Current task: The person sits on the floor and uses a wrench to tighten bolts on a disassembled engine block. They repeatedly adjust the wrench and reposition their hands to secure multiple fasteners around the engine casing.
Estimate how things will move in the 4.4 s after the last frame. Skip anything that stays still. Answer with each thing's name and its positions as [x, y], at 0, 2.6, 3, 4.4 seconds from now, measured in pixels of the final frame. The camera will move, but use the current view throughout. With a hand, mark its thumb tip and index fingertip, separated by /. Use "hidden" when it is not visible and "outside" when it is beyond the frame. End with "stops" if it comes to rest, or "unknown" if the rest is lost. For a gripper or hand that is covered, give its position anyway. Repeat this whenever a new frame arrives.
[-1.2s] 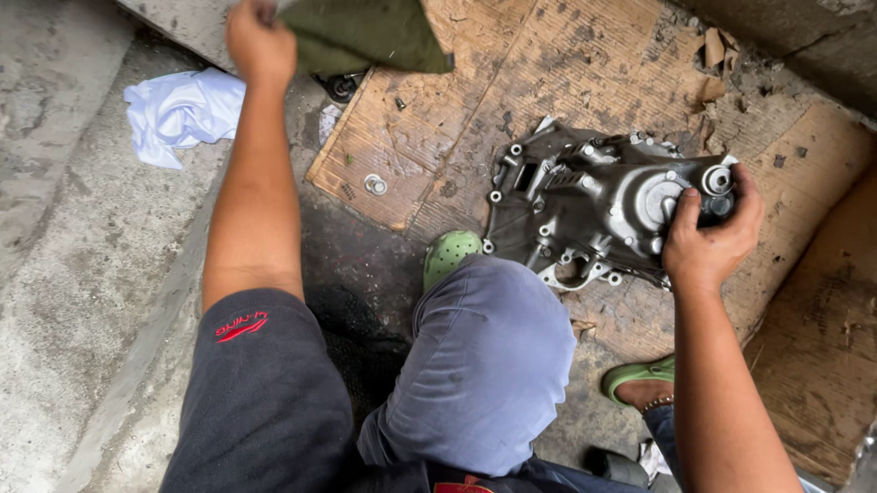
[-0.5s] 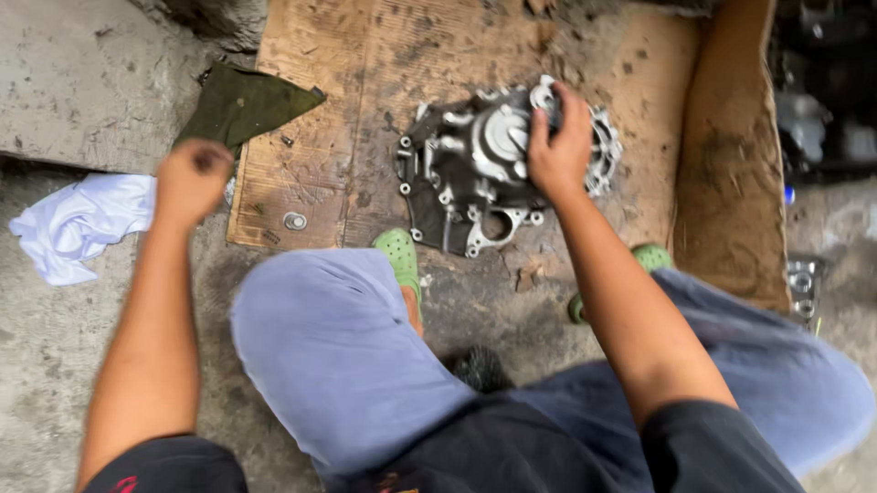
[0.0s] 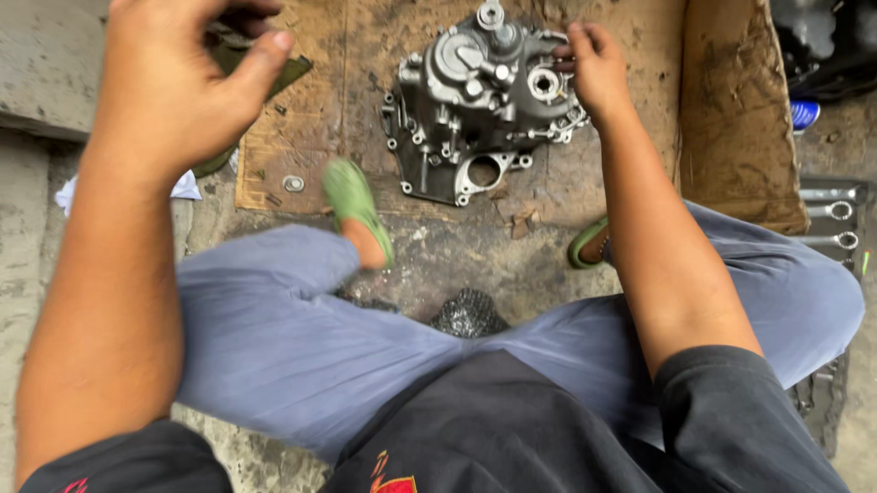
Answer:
black rubber mallet: hidden [631, 347] [621, 345] [638, 321]
left hand: [253, 48]/[247, 29] [401, 65]/[388, 58] [382, 58]/[369, 51] outside
right hand: [563, 18]/[556, 18] [697, 400]/[702, 401] [704, 373]/[716, 382] outside

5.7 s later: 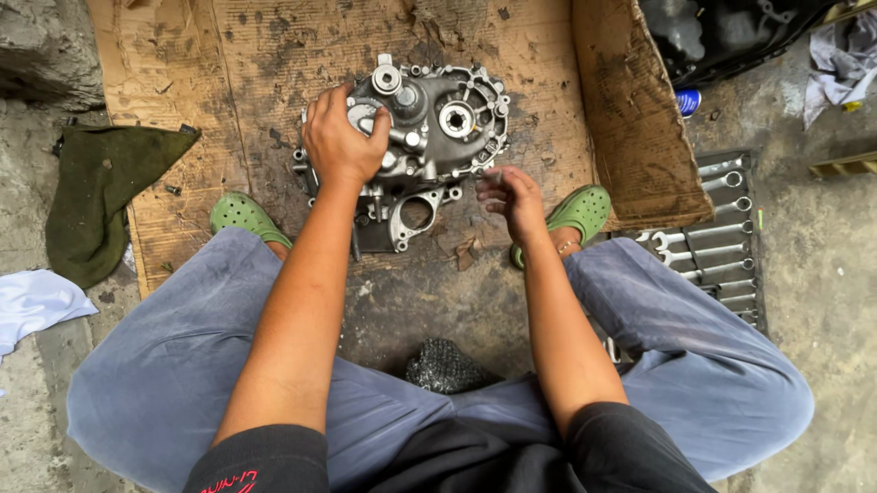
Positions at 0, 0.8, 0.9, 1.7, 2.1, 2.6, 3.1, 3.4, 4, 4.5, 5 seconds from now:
small silver combination wrench: [491, 174] [461, 187] [462, 183] [460, 190] [502, 127] [475, 93] [465, 74] [429, 103] [425, 99] [465, 71] [470, 191]
left hand: [382, 109]/[350, 84] [382, 109]/[349, 83] [381, 109]/[349, 85] [382, 110]/[349, 86] [372, 100]/[350, 85] [369, 96]/[347, 82] [371, 96]/[343, 79] [371, 104]/[342, 89] stops
right hand: [501, 169]/[487, 169] [455, 185]/[458, 182] [456, 184]/[459, 184] [455, 190]/[471, 204] [506, 146]/[498, 150] [475, 102]/[472, 113] [471, 96]/[477, 58] [457, 106]/[465, 51] [448, 113]/[458, 61] [478, 75]/[470, 62] [473, 190]/[481, 187]

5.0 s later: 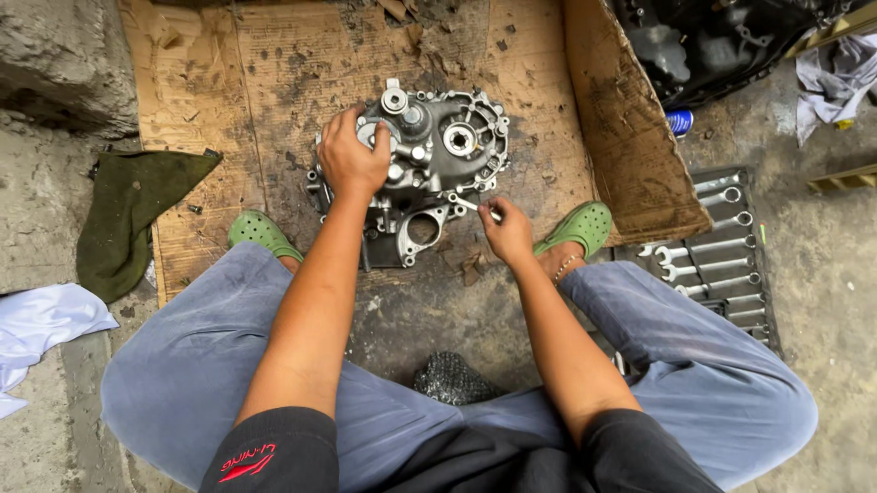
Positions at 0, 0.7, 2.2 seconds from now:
small silver combination wrench: [474, 207] [480, 174] [502, 217]
right hand: [475, 201]/[483, 199] [469, 185]/[485, 172] [501, 182]/[501, 188]

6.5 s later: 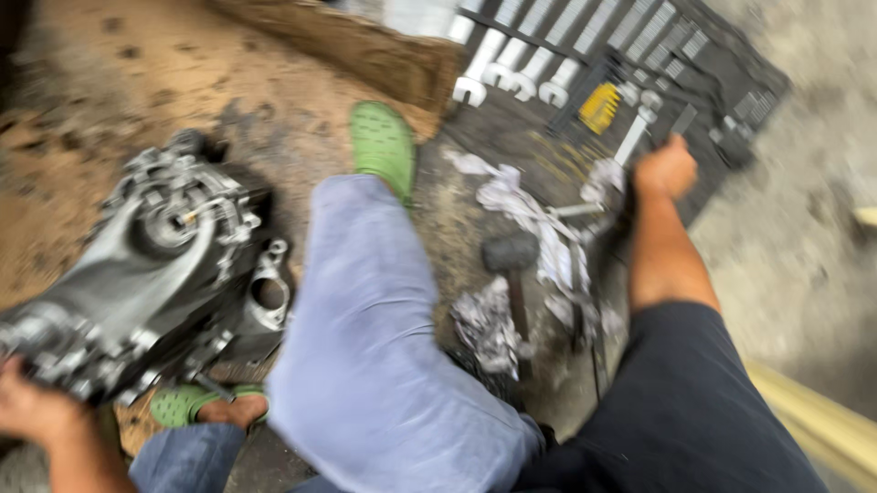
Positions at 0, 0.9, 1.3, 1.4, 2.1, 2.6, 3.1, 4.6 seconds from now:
silver combination wrench: [633, 136] [364, 241] [229, 293] [237, 283] [237, 227] [226, 226] [239, 285] [224, 211]
left hand: [13, 349]/[7, 347] outside outside [3, 365]/outside [21, 356]/outside [23, 354]/outside [23, 351]/[1, 355] [35, 348]/[10, 353]
right hand: [645, 149]/[669, 129] outside [207, 298]/[221, 280] [224, 292]/[231, 277] [220, 243]/[244, 218] [209, 246]/[231, 218] [207, 274]/[213, 272] [217, 239]/[225, 215]

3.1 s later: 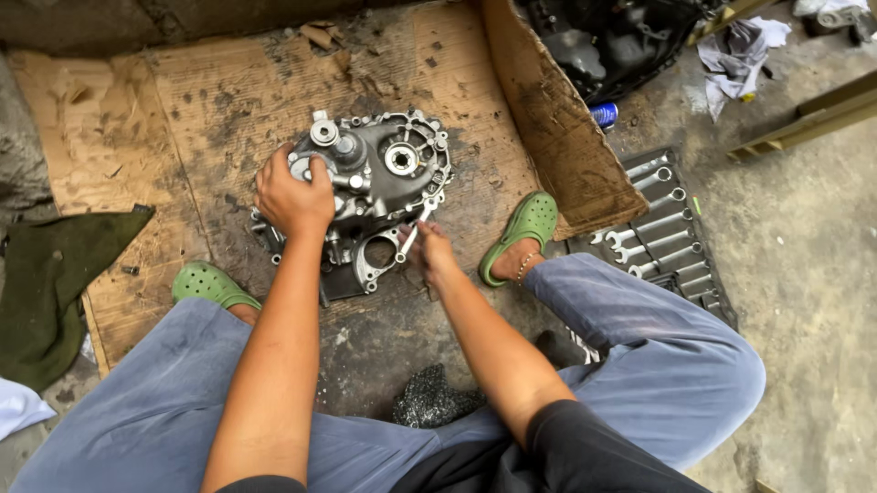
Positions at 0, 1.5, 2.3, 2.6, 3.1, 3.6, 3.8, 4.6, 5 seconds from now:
silver combination wrench: [414, 234] [453, 186] [412, 230] [445, 234] [453, 195] [448, 185] [443, 186] [418, 231] [429, 216]
right hand: [417, 211]/[414, 213] [442, 197]/[453, 188] [421, 206]/[412, 204] [437, 215]/[434, 215] [443, 197]/[455, 194] [439, 200]/[447, 193] [437, 200]/[442, 191] [425, 200]/[411, 200] [424, 199]/[414, 192]

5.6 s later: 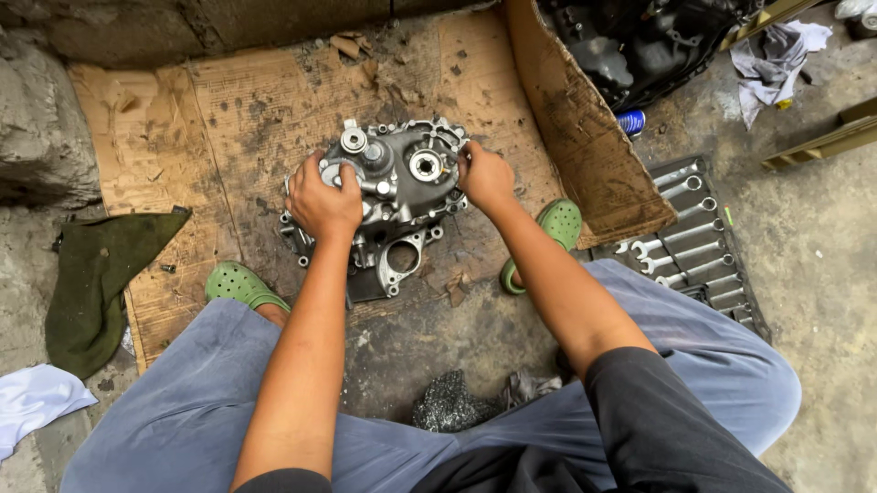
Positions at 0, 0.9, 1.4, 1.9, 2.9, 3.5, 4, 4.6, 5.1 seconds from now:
silver combination wrench: [463, 159] [457, 169] [455, 167] [453, 162] [475, 212] [480, 191] [477, 188] [440, 246] [453, 242]
right hand: [460, 156]/[464, 149] [454, 173]/[452, 163] [452, 176]/[451, 166] [448, 173]/[450, 162] [473, 206]/[483, 203] [469, 201]/[478, 192] [464, 200]/[472, 189] [450, 213]/[443, 215] [454, 228]/[444, 228]

